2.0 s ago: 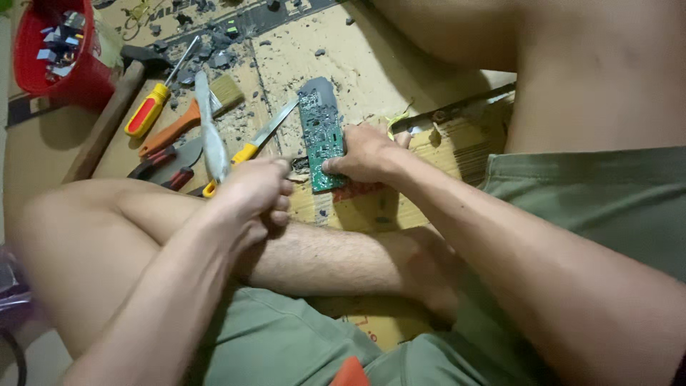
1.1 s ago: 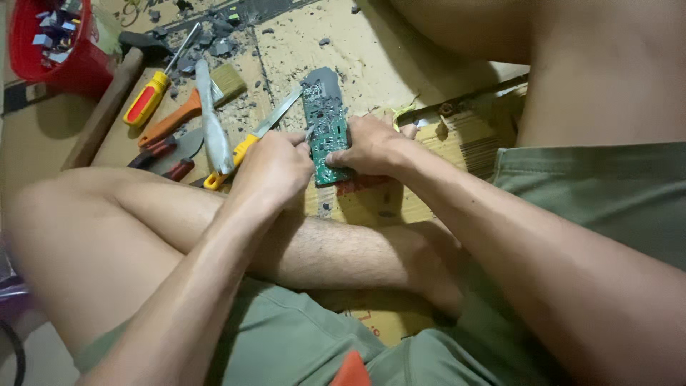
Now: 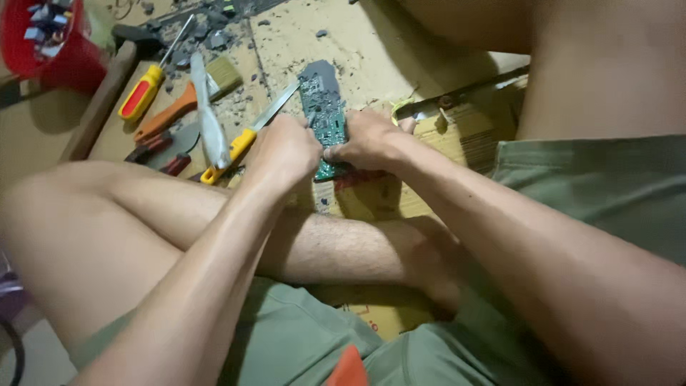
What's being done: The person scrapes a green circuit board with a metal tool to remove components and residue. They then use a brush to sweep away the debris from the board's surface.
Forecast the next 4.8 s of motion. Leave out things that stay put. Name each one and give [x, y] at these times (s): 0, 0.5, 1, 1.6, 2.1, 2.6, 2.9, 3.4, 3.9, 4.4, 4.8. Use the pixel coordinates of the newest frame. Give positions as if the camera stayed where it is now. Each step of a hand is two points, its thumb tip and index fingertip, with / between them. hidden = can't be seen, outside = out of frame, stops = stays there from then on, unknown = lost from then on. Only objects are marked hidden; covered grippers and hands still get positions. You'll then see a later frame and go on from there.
green circuit board with gray residue: [324, 120] [325, 118] [326, 119] [324, 116] [327, 111] [327, 113] [328, 111] [329, 112] [333, 104] [326, 109] [328, 111]
thin metal scraping tool: [308, 122] [317, 127] [320, 125] [321, 114] [327, 111] [325, 112] [332, 113] [338, 115] [336, 116] [335, 116] [328, 114]
left hand: [314, 143]/[318, 141] [317, 167]/[323, 158] [320, 143]/[326, 140] [319, 131]/[325, 126] [332, 141]/[337, 133] [330, 134]/[337, 141] [331, 134]/[339, 130] [342, 150]/[334, 140] [335, 116]/[342, 120] [334, 127]/[335, 123] [331, 131]/[334, 134]
right hand: [328, 159]/[346, 148] [330, 154]/[350, 145] [328, 152]/[345, 145] [332, 150]/[351, 140] [334, 150]/[353, 138] [330, 152]/[351, 144] [337, 150]/[350, 145] [342, 150]/[351, 140] [331, 155]/[350, 155] [343, 150]/[355, 138] [338, 149]/[350, 141]

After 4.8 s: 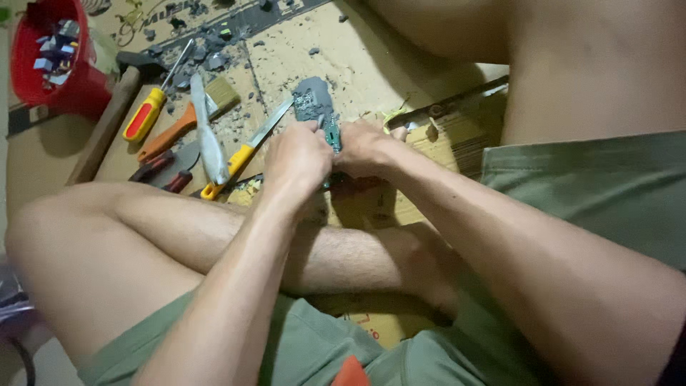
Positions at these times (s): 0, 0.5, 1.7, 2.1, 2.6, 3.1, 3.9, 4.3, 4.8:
thin metal scraping tool: [319, 123] [324, 120] [332, 118] [312, 121] [317, 128] [318, 127] [321, 131] stops
left hand: [322, 140]/[326, 142] [329, 138]/[332, 132] [331, 128]/[320, 159] [302, 120]/[309, 163] [313, 154]/[326, 155] [314, 143]/[319, 138] [316, 144]/[320, 140] [324, 166]/[323, 155] [324, 152]/[335, 146]

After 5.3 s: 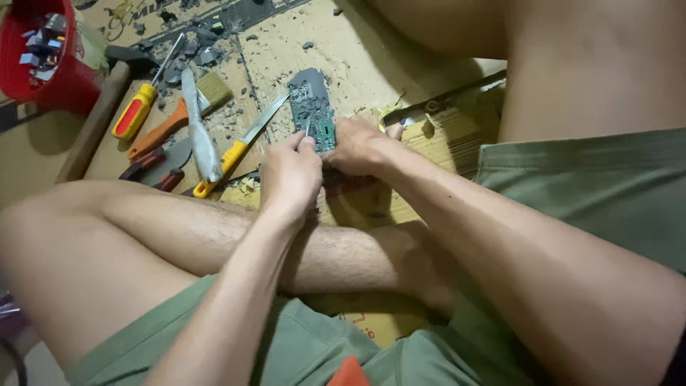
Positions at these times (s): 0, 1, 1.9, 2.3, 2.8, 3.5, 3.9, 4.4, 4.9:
thin metal scraping tool: [308, 128] [317, 127] [306, 118] [313, 126] [319, 125] [313, 114] [315, 119] [294, 112] [266, 128]
left hand: [305, 142]/[306, 138] [315, 143]/[318, 141] [318, 153]/[313, 150] [315, 151]/[324, 163] [323, 144]/[326, 143] [317, 129]/[318, 128] [319, 140]/[325, 153] [303, 141]/[305, 138] [264, 145]/[270, 137]
right hand: [322, 157]/[335, 148] [319, 151]/[338, 146] [318, 154]/[333, 143] [323, 155]/[337, 149] [324, 155]/[338, 145] [327, 151]/[338, 151] [326, 154]/[339, 149] [317, 155]/[335, 149] [320, 132]/[338, 111]

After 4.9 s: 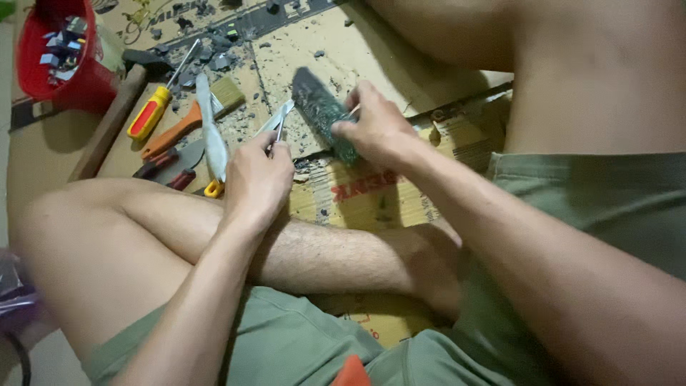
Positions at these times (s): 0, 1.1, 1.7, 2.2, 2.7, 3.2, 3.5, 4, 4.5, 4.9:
green circuit board with gray residue: [326, 116] [339, 124] [339, 120] [339, 120] [339, 119] [339, 119] [344, 120] [340, 122] [335, 126] [336, 131]
thin metal scraping tool: [280, 129] [283, 123] [280, 124] [270, 121] [269, 122] [279, 106] [275, 116] [269, 130] [275, 126] [255, 128]
left hand: [278, 145]/[283, 137] [278, 148]/[299, 148] [269, 142]/[289, 153] [269, 145]/[280, 125] [275, 144]/[283, 124] [282, 135]/[290, 126] [286, 115]/[289, 120] [279, 136]/[273, 133] [275, 135]/[282, 135] [256, 139]/[261, 133]
right hand: [332, 134]/[348, 114] [312, 140]/[311, 119] [313, 140]/[311, 109] [310, 135]/[312, 110] [309, 135]/[310, 109] [308, 134]/[310, 108] [312, 139]/[309, 113] [291, 126]/[287, 95] [284, 124]/[289, 110] [304, 98]/[304, 91]

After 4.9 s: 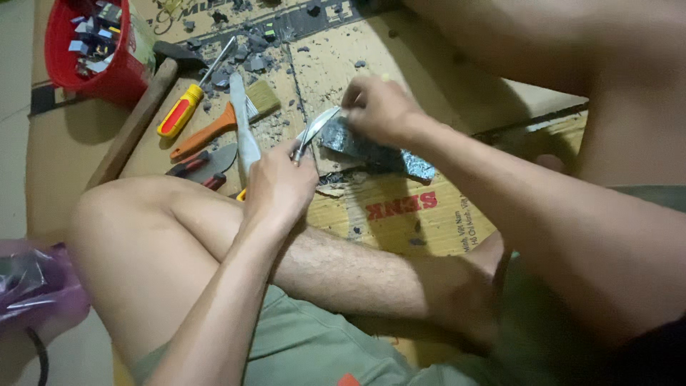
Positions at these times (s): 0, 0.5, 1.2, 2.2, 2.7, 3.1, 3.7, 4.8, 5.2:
green circuit board with gray residue: [375, 151] [369, 142] [367, 136] [375, 137] [372, 140] stops
thin metal scraping tool: [300, 147] [330, 146] [340, 135] [348, 115] [346, 122] [348, 121] [270, 86] [343, 136] [346, 132]
silver all-metal knife: [244, 134] [244, 134] [244, 134] [244, 134] [244, 134] [244, 134] [245, 92] [240, 136] [240, 136]
left hand: [303, 160]/[303, 151] [325, 161]/[336, 150] [335, 164]/[338, 142] [352, 147]/[347, 139] [345, 141]/[344, 121] [339, 136]/[340, 113] [272, 108]/[265, 92] [328, 150]/[339, 145] [328, 155]/[343, 139]
right hand: [347, 116]/[347, 108] [360, 155]/[369, 130] stops

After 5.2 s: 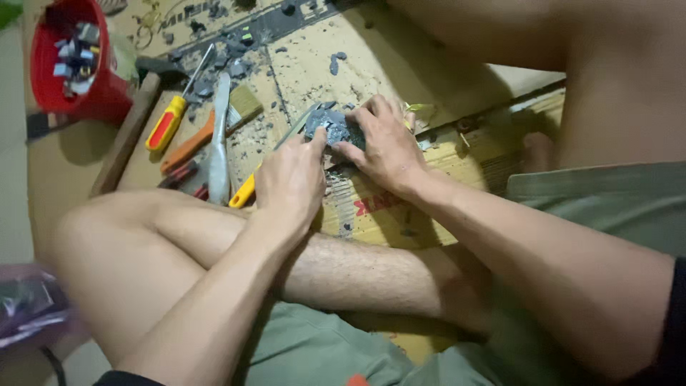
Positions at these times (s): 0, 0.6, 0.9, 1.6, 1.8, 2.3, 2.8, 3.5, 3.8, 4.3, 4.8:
thin metal scraping tool: [325, 129] [327, 123] [331, 116] [327, 141] [328, 138] [325, 133] [329, 130] [324, 133] [326, 142] [339, 133] [337, 129]
left hand: [308, 154]/[323, 136] [314, 152]/[327, 136] [328, 137]/[338, 124] [310, 161]/[322, 160] [317, 162]/[322, 154] [315, 156]/[324, 145] [314, 155]/[326, 149] [312, 149]/[326, 132] [310, 162]/[325, 151] [330, 155]/[335, 145] [333, 150]/[339, 137]

